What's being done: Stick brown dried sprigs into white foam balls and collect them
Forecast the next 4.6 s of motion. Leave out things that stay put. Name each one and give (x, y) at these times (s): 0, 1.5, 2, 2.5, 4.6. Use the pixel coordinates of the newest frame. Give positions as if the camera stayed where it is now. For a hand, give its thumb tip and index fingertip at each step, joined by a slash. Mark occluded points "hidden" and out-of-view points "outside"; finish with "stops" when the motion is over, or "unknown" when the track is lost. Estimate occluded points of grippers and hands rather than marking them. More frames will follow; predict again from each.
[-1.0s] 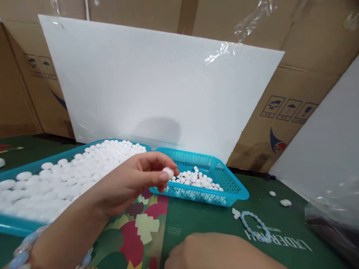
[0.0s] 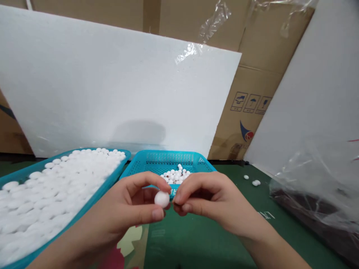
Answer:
white foam ball: (162, 199) (165, 183) (150, 186) (143, 200) (154, 175)
brown dried sprig: (173, 202) (184, 190) (181, 196) (174, 201) hidden
left hand: (170, 208)/(169, 192) (171, 183)/(171, 175) (153, 181)/(158, 194) (178, 197)/(156, 206) (168, 170)/(170, 175)
right hand: (180, 207)/(179, 211) (190, 186)/(188, 202) (184, 191)/(171, 199) (176, 206)/(183, 197) (188, 179)/(178, 169)

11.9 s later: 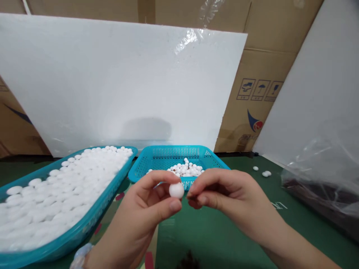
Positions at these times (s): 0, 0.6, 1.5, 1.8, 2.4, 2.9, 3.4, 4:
white foam ball: (177, 190) (180, 199) (182, 213) (180, 222) (182, 224) (185, 229) (189, 244) (200, 254)
brown dried sprig: (188, 197) (191, 203) (197, 221) (193, 230) (192, 234) (195, 231) hidden hidden
left hand: (184, 197)/(177, 181) (190, 204)/(181, 190) (190, 226)/(180, 214) (198, 230)/(181, 216) (192, 226)/(196, 231) (190, 238)/(198, 236) (199, 260)/(211, 241) unknown
right hand: (193, 201)/(193, 200) (193, 193)/(194, 210) (197, 198)/(200, 232) (192, 209)/(202, 243) (193, 213)/(201, 240) (195, 214)/(208, 248) (199, 235)/(209, 264) (201, 234)/(207, 233)

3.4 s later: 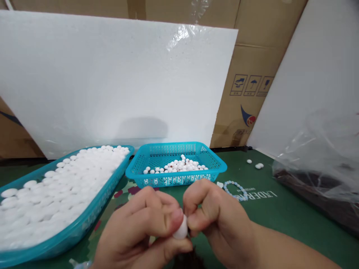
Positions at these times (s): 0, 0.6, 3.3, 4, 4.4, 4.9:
white foam ball: (181, 228) (189, 234) hidden hidden hidden hidden
white foam ball: hidden hidden hidden hidden (128, 180) (157, 193)
left hand: (189, 241)/(199, 223) (189, 235)/(210, 232) (57, 211)/(50, 219) (53, 187)/(50, 186) (130, 181)/(132, 180) (161, 202)/(165, 187)
right hand: (188, 218)/(198, 243) (190, 217)/(198, 218) (178, 231)/(164, 240) unknown

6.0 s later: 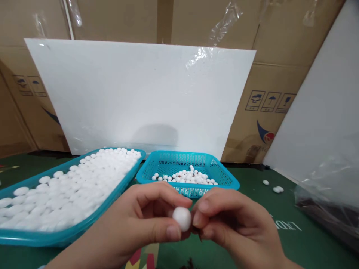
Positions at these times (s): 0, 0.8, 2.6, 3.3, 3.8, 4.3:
white foam ball: (182, 218) (187, 231) hidden hidden hidden hidden
brown dried sprig: (196, 230) (200, 237) hidden hidden hidden hidden
white foam ball: hidden hidden hidden (144, 188) (174, 228) (178, 232)
left hand: (187, 232)/(188, 212) (199, 253)/(196, 247) (90, 189)/(96, 190) (152, 195)/(147, 157) (174, 256)/(171, 204) (182, 266)/(174, 222)

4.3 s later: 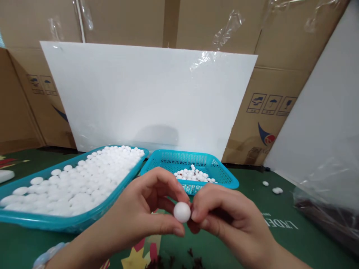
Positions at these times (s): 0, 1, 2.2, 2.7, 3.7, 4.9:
white foam ball: (182, 212) (188, 214) (192, 204) (192, 210) (199, 163) (203, 234)
brown dried sprig: (192, 214) (195, 213) (184, 196) (183, 205) (199, 157) hidden
left hand: (185, 240)/(179, 203) (193, 228)/(182, 232) (180, 203)/(186, 199) (173, 202)/(191, 203) (115, 159)/(122, 145) (186, 243)/(197, 218)
right hand: (193, 212)/(193, 231) (194, 207)/(200, 212) (193, 206)/(192, 191) (194, 214)/(195, 199) (199, 167)/(199, 164) unknown

